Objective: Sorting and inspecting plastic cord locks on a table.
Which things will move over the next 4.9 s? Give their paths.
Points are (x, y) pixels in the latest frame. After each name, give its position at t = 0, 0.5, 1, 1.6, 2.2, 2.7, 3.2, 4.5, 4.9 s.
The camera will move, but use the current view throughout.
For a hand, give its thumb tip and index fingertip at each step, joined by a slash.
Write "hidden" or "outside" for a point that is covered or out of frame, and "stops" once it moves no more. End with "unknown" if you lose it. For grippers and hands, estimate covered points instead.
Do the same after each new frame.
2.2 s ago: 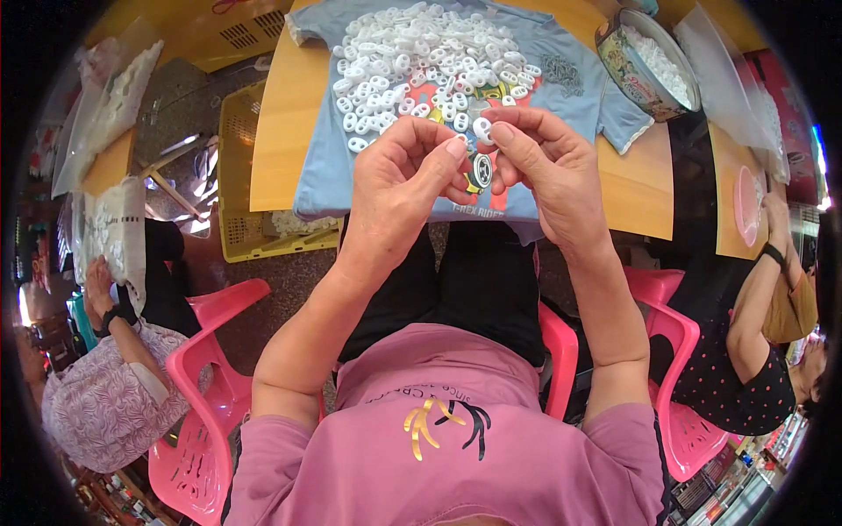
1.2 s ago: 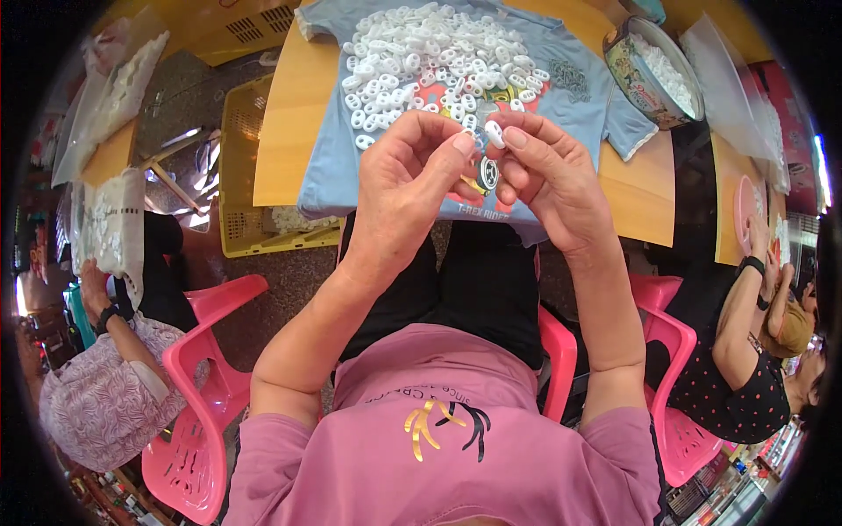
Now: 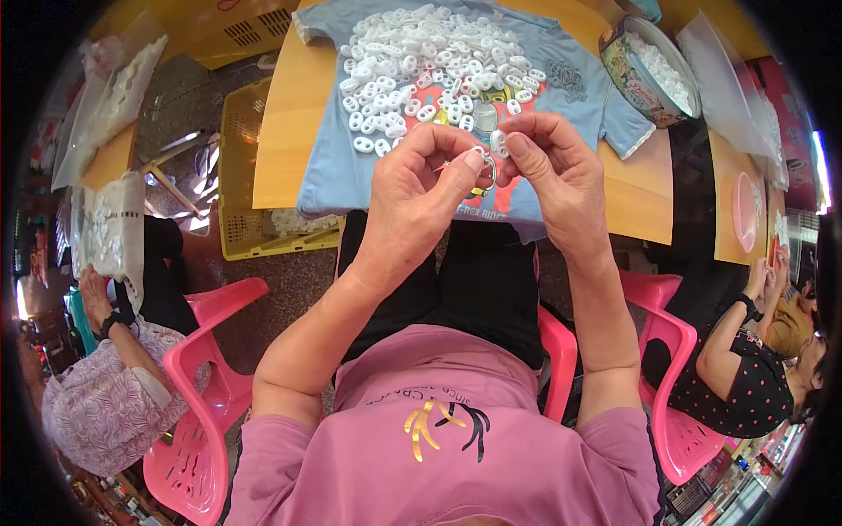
white oval cord lock body: (499, 142) (502, 144) (486, 139) (486, 140) (462, 205) (270, 193) hidden hidden hidden
small white cord lock plunger: hidden hidden hidden hidden hidden hidden hidden (471, 161) (496, 159)
left hand: (476, 154)/(477, 153) (476, 151)/(477, 153) (477, 147)/(474, 152) (478, 154)/(472, 149) (470, 217)/(500, 201) (285, 195)/(289, 168) (244, 182)/(228, 162) (471, 169)/(481, 150) (488, 160)/(489, 149)
right hand: (512, 140)/(504, 127) (513, 144)/(504, 127) (499, 148)/(491, 128) (499, 147)/(491, 119) (483, 210)/(496, 124) (490, 133)/(485, 110) (425, 87)/(422, 80) (485, 170)/(479, 166) (503, 179)/(496, 170)

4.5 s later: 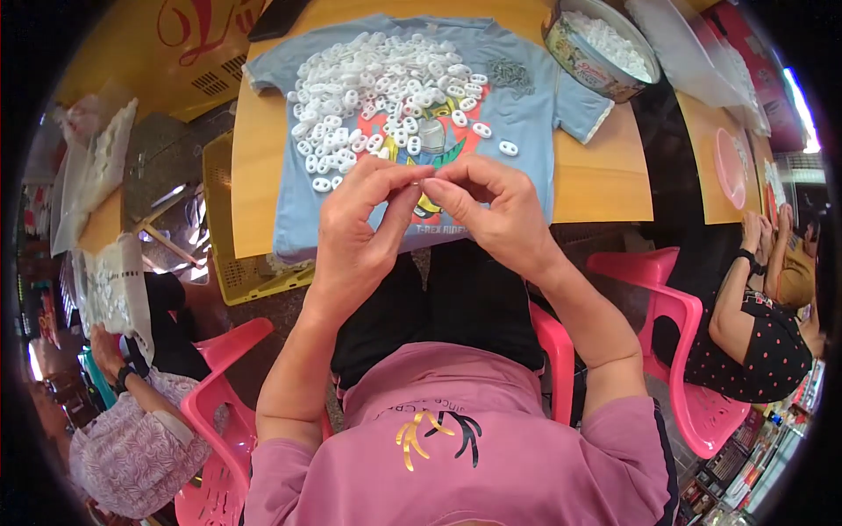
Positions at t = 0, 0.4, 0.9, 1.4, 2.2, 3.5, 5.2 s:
small white cord lock plunger: (420, 183) (443, 176) (438, 175) (439, 177) (440, 177) (437, 172) (434, 166)
tiny metal spring: hidden hidden hidden hidden (514, 99) (518, 114) (445, 165)
left hand: (420, 191)/(425, 170) (433, 180)/(434, 168) (428, 178)/(430, 171) (431, 182)/(435, 176) (434, 182)/(436, 174) (432, 177)/(433, 171) (433, 172)/(434, 167)
right hand: (434, 189)/(430, 185) (455, 194)/(447, 185) (507, 97)/(507, 88) (528, 92)/(530, 84) (521, 100)/(523, 91) (523, 118)/(527, 117) (458, 166)/(450, 160)

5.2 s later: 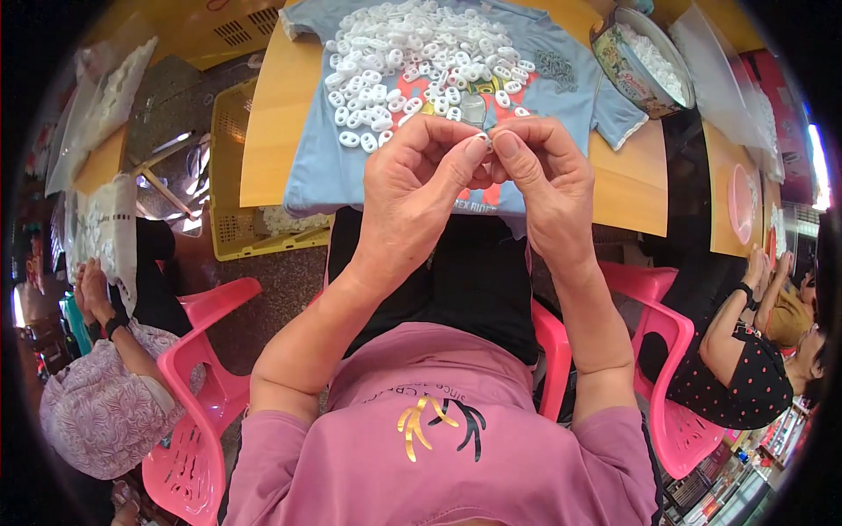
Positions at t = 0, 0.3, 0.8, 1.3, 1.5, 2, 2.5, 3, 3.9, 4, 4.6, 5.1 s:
small white cord lock plunger: (482, 137) (475, 140) (481, 187) (478, 156) (480, 158) (483, 168) (470, 162) (472, 175) (401, 150) (403, 151) (418, 143) (452, 137)
white oval cord lock body: (454, 114) (454, 114) (454, 114) (454, 114) (454, 114) (454, 114) (454, 114) (454, 114) (455, 116) (452, 116) (462, 124) (472, 133)
tiny metal spring: (491, 139) (480, 141) (487, 193) (481, 163) (485, 166) (489, 174) (477, 172) hidden hidden hidden hidden hidden
left hand: (481, 142)/(480, 139) (474, 144)/(472, 146) (474, 192)/(473, 186) (473, 169)/(470, 168) (476, 161)/(481, 158) (481, 171)/(483, 171) (466, 166)/(467, 168) (469, 185)/(459, 184) (398, 157)/(400, 157) (400, 156)/(402, 156) (416, 150)/(416, 147) (446, 141)/(449, 143)
right hand: (505, 142)/(496, 135) (493, 146)/(486, 144) (498, 190)/(511, 185) (486, 177)/(493, 176) (494, 170)/(494, 161) (494, 173)/(503, 172) (487, 169)/(491, 161) (479, 177)/(489, 176) (475, 122)/(472, 112) (471, 124)/(472, 114) (471, 126)/(470, 111) (486, 132)/(472, 116)

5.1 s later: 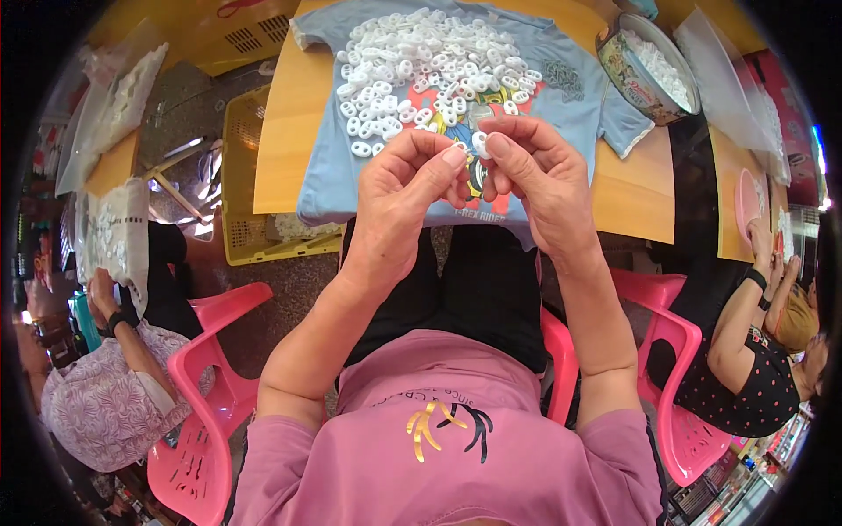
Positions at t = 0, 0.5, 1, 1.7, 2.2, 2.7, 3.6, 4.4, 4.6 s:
white oval cord lock body: (480, 143) (476, 142) (471, 142) (453, 186) (402, 208) (221, 208) hidden hidden hidden
left hand: (455, 152)/(458, 153) (451, 151)/(453, 153) (459, 152)/(458, 157) (447, 191)/(481, 164) (392, 231)/(442, 205) (231, 207)/(232, 183) (447, 195)/(459, 165) (439, 189)/(452, 166) (460, 182)/(474, 162)
right hand: (494, 142)/(481, 127) (493, 143)/(479, 124) (481, 153)/(477, 130) (474, 178)/(472, 120) (427, 214)/(443, 119) (551, 120)/(546, 104) (573, 108)/(577, 99) (584, 96)/(579, 83) (586, 107)/(577, 94)

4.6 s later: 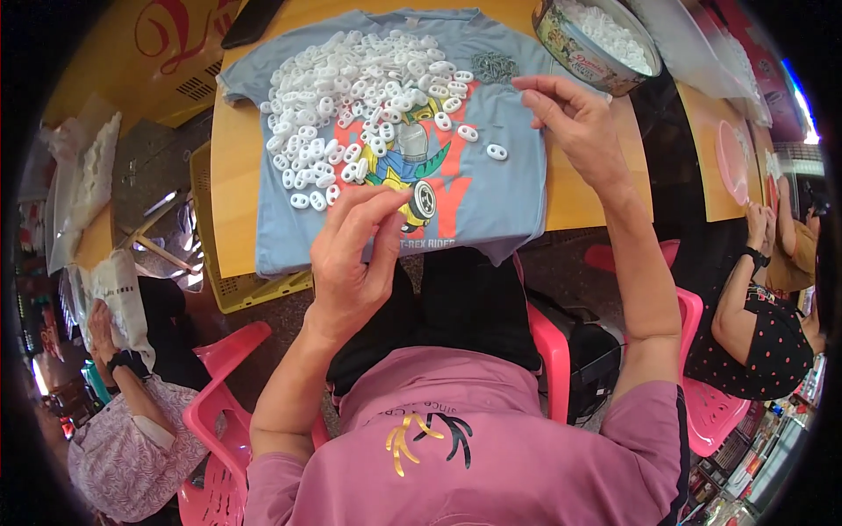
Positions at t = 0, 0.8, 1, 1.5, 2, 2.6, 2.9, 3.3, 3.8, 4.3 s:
tiny metal spring: (516, 85) (500, 125) stops
left hand: (399, 215)/(405, 194) (402, 169)/(405, 160) (327, 140)/(325, 131) (359, 125)/(356, 120) (362, 135)/(358, 129) (365, 147)/(360, 141) (366, 147)/(366, 139) (358, 137)/(353, 133) (370, 146)/(370, 142) (371, 141)/(374, 137)
right hand: (527, 97)/(517, 85) (512, 130)/(513, 122) stops

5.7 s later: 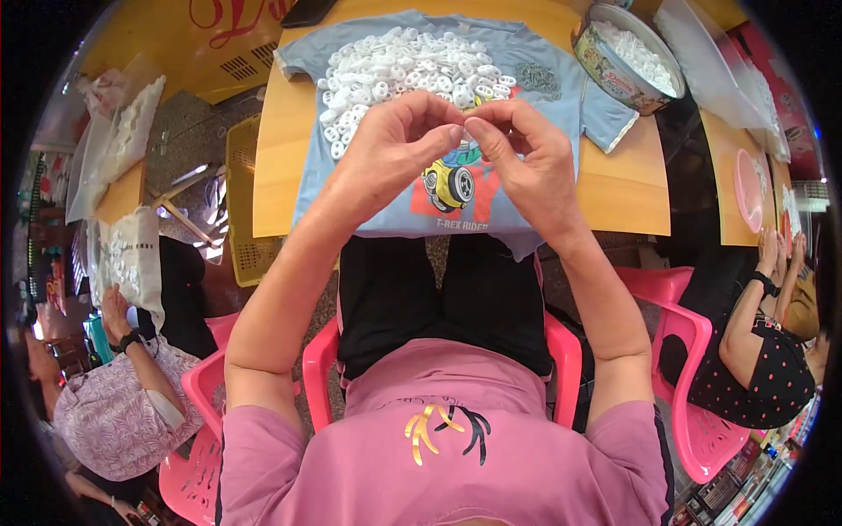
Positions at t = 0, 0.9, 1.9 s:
tiny metal spring: (467, 121) (479, 133) (470, 140)
left hand: (465, 131)/(462, 127) (458, 144)/(459, 141) (464, 149)/(459, 148)
right hand: (475, 128)/(475, 119) (495, 129)/(476, 129) (481, 138)/(474, 137)

